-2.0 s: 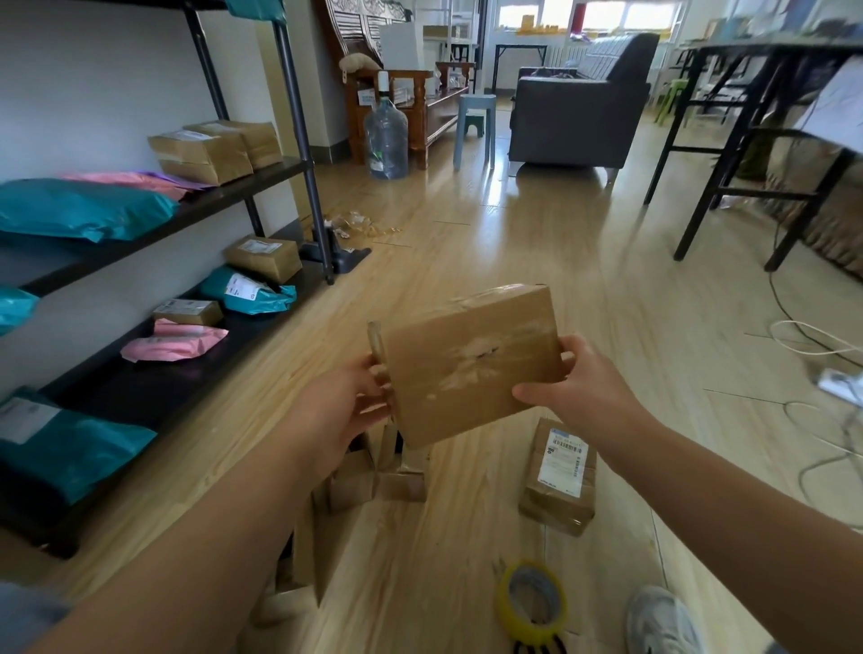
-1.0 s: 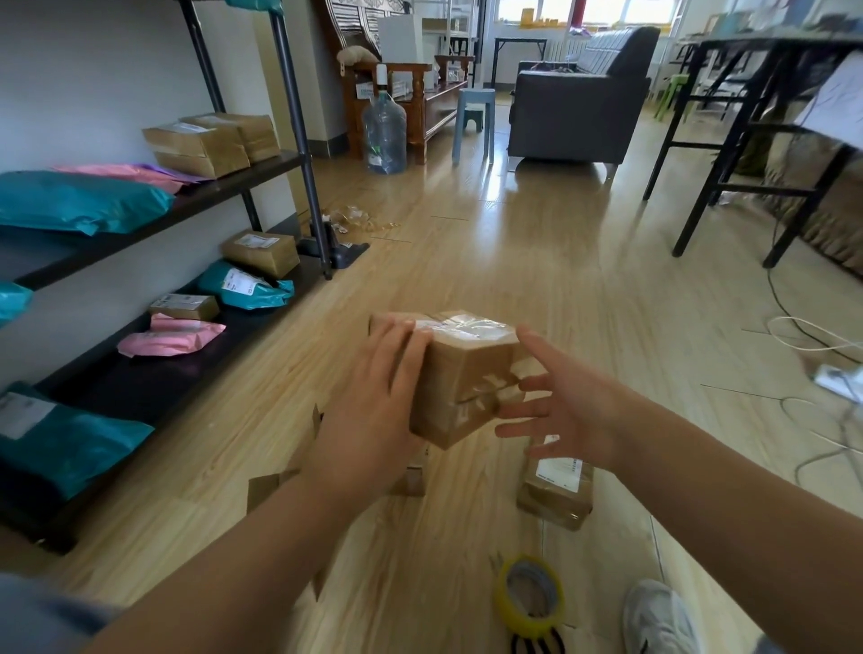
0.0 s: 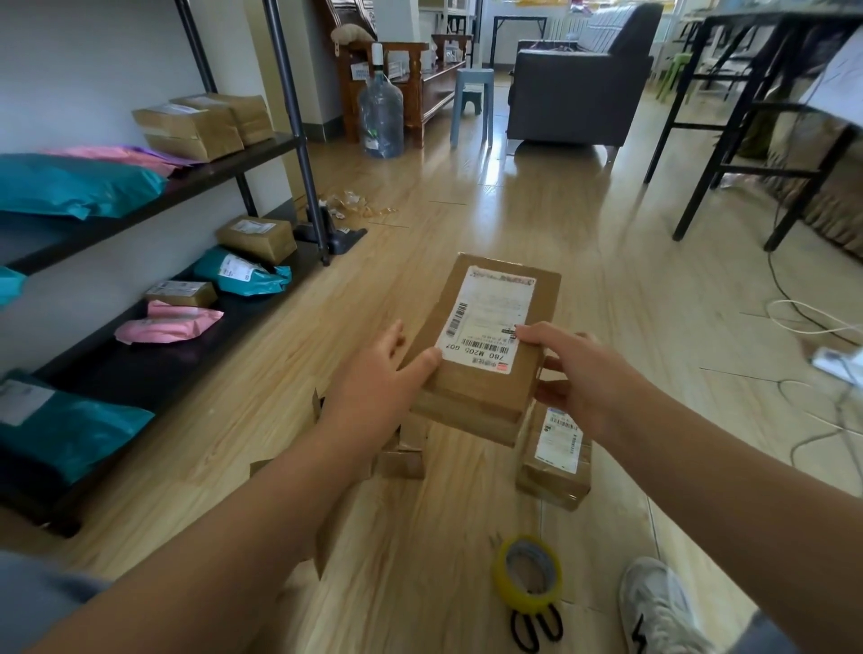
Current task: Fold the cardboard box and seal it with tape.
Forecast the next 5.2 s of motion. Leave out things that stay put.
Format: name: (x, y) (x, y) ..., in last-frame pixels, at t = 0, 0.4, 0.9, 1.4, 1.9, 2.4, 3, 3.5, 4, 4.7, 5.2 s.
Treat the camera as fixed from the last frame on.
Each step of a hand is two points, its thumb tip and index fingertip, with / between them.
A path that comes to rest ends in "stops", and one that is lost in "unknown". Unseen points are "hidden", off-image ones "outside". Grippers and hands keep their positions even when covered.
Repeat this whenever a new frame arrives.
large sealed cardboard box with shipping label: (483, 345) (479, 333) (497, 354) (561, 408) (566, 416) stops
small cardboard box with flaps: (406, 452) (406, 452) (406, 452) (406, 452) (406, 452) (406, 452) (406, 427) (425, 475) (431, 530) (424, 528) (424, 529)
left hand: (440, 347)/(411, 311) (443, 371)/(425, 332) (471, 377)/(445, 369) (532, 424)/(525, 412) (536, 438)/(531, 421) (383, 431)/(384, 417) (402, 439)/(382, 434) (405, 485)/(403, 484) (419, 581)/(413, 585) (428, 542)/(414, 546) (394, 572)/(400, 548)
right hand: (509, 336)/(533, 339) (501, 355)/(518, 312) (517, 374)/(532, 361) (579, 427)/(582, 420) (587, 433)/(600, 429) (476, 425)/(480, 407) (425, 446)/(424, 443) (447, 493)/(451, 485) (454, 567)/(461, 541) (434, 561)/(448, 526) (455, 545)/(459, 518)

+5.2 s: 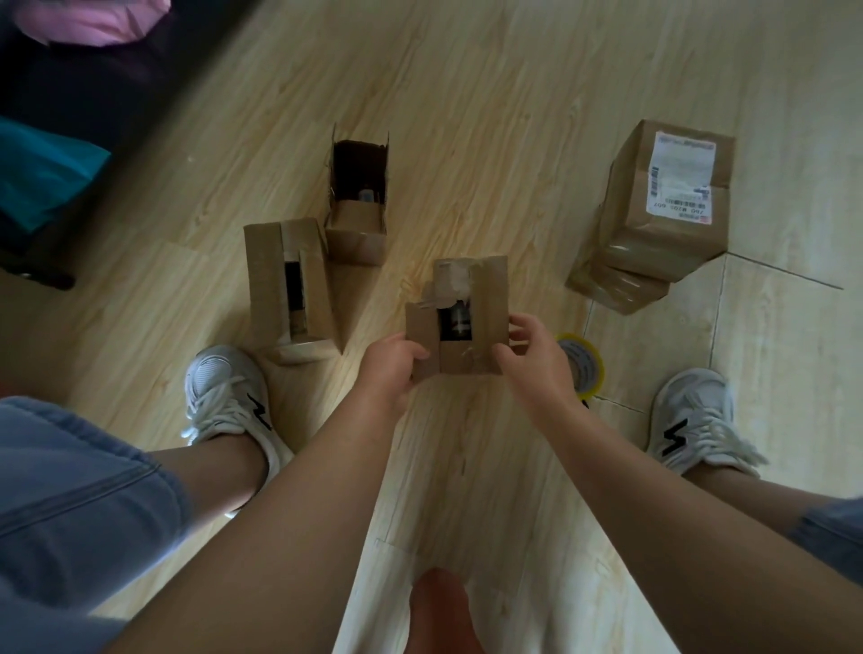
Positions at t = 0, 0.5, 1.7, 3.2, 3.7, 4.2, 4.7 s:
small cardboard box with flaps: (460, 318) (459, 297) (465, 300) (468, 313) (458, 304) stops
left hand: (424, 359)/(432, 335) (411, 347)/(414, 321) (423, 326)/(407, 303) (444, 285)/(433, 267) (453, 333)/(442, 317) (448, 336)/(433, 320) (443, 334)/(437, 315)
right hand: (498, 340)/(505, 312) (511, 324)/(531, 298) (498, 324)/(513, 311) (512, 324)/(512, 293) (486, 337)/(492, 321) (492, 344)/(504, 316) (496, 344)/(502, 310)

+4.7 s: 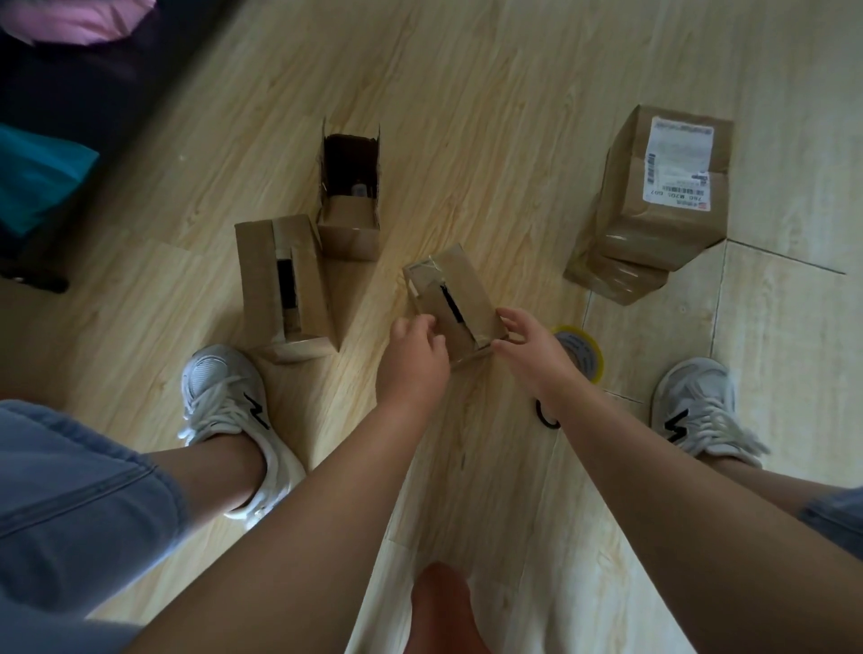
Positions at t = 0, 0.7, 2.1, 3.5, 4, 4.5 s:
yellow roll of packing tape: (576, 356) (558, 356) hidden hidden hidden hidden
left hand: (438, 329)/(432, 310) (448, 340)/(437, 301) (461, 302)/(444, 284) (424, 335)/(431, 350) (433, 302)/(440, 318) (392, 264)/(404, 277)
right hand: (493, 338)/(499, 304) (554, 342)/(547, 314) (528, 354)/(509, 329) (460, 387)/(466, 387) (481, 368)/(488, 384) (477, 354)/(494, 381)

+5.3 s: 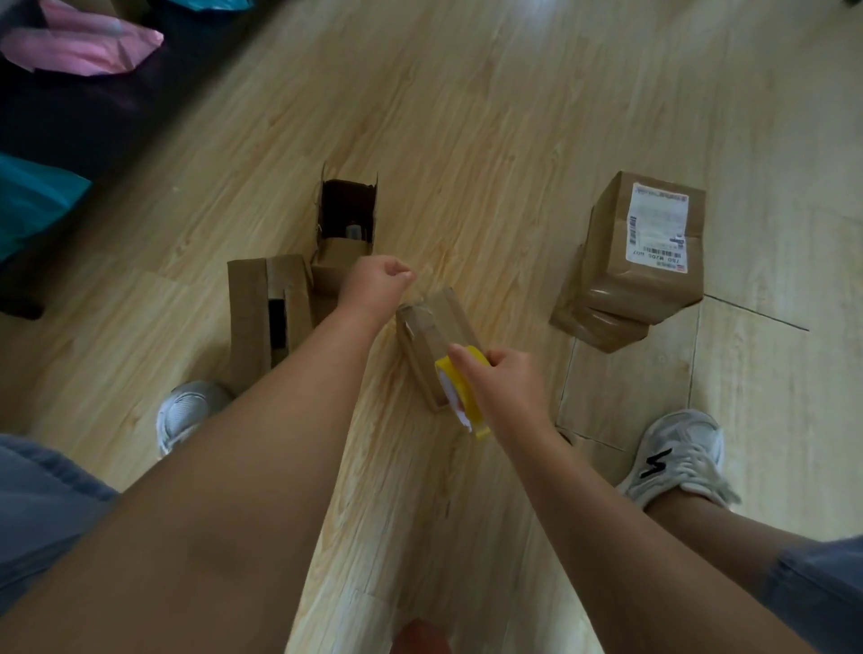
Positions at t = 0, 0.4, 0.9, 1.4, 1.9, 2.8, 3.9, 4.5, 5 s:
small cardboard box with flaps: (437, 340) (437, 340) (439, 340) (436, 343) (440, 343) (449, 352) stops
yellow roll of packing tape: (464, 391) (466, 381) (461, 376) (462, 376) (463, 378) (488, 407) (487, 417) stops
left hand: (412, 269)/(414, 271) (416, 282)/(414, 283) (411, 289)/(404, 291) (416, 297)/(405, 301) (423, 297)/(430, 293) (416, 311)/(416, 300) (447, 346)/(432, 301) (453, 373)/(454, 328) (434, 393)/(467, 351)
right hand: (458, 345)/(475, 383) (453, 331)/(472, 371) (450, 325)/(465, 365) (452, 327)/(471, 365) (454, 329)/(477, 365) (481, 381)/(491, 420) (483, 390)/(493, 429) stops

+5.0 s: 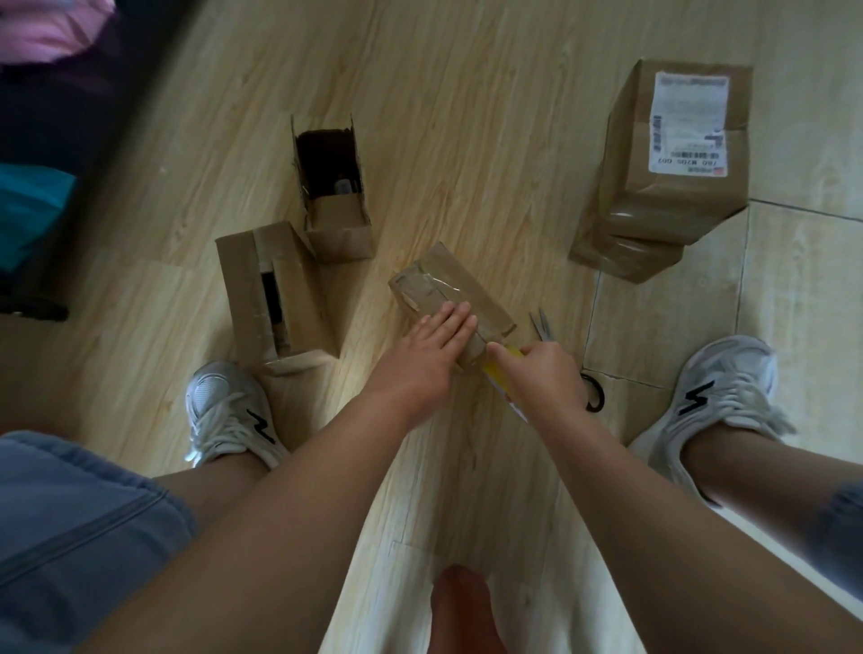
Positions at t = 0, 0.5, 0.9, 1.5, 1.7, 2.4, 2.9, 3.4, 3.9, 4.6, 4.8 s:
small cardboard box with flaps: (452, 303) (453, 300) (451, 300) (441, 294) (443, 301) (478, 330) (480, 327) (448, 326) (458, 332) (442, 323) (442, 322)
yellow roll of packing tape: (504, 376) (504, 371) (507, 382) (503, 356) (496, 340) (565, 358) (568, 344) (521, 325) (530, 365) (524, 378) (525, 376)
left hand: (443, 351)/(474, 301) (445, 353)/(484, 312) (453, 357)/(495, 293) (434, 335)/(489, 263) (414, 329)/(465, 249) (451, 369)/(452, 268) (453, 372)/(446, 272) (460, 332)/(402, 284) (432, 292)/(407, 288) (466, 367)/(498, 278) (469, 368)/(499, 281)
right hand: (494, 341)/(508, 379) (491, 338)/(506, 375) (489, 346)/(504, 378) (487, 350)/(502, 367) (482, 342)/(502, 359) (544, 326)/(593, 358) (536, 316)/(580, 338) (486, 299)/(522, 296) (493, 324)/(525, 335) (497, 369)/(507, 363) (500, 380)/(509, 374)

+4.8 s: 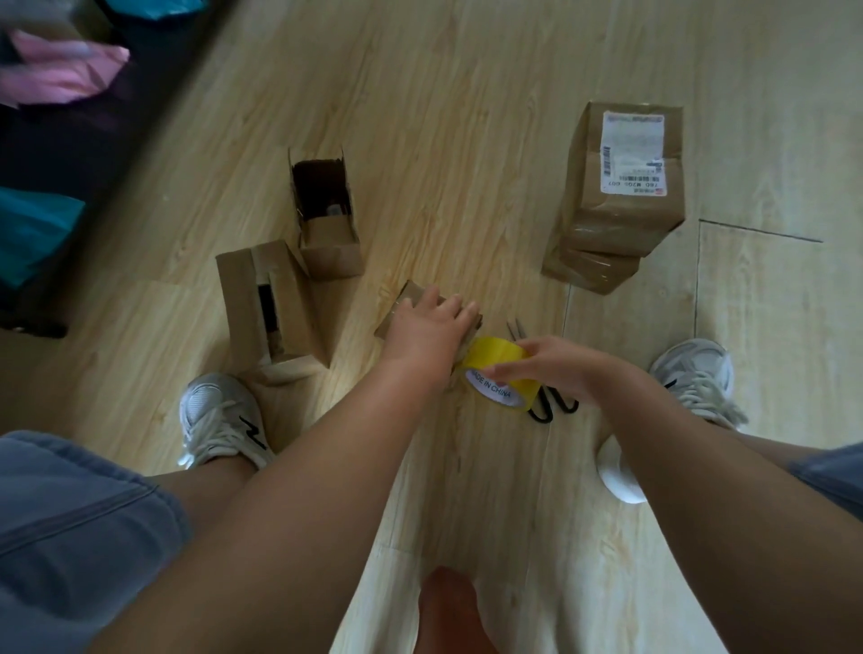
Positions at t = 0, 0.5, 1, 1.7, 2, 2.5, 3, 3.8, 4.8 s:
small cardboard box with flaps: (425, 326) (453, 349) (454, 350) (452, 344) (450, 345) (447, 344) (434, 339) (418, 330) (450, 345)
yellow roll of packing tape: (500, 372) (535, 367) (528, 365) (549, 367) (542, 368) (529, 369) (514, 381) (498, 385) (530, 367)
left hand: (450, 369)/(475, 288) (431, 371)/(441, 286) (431, 370)/(427, 289) (412, 371)/(409, 285) (412, 372)/(408, 290) (400, 368)/(394, 288) (431, 369)/(437, 308) (443, 371)/(471, 300) (418, 379)/(435, 291)
right hand: (477, 375)/(486, 372) (494, 355)/(526, 366) (504, 344)/(533, 362) (521, 348)/(559, 375) (511, 354)/(542, 373) (500, 348)/(531, 371) (494, 352)/(520, 373) (474, 362)/(499, 391) (502, 342)/(541, 368)

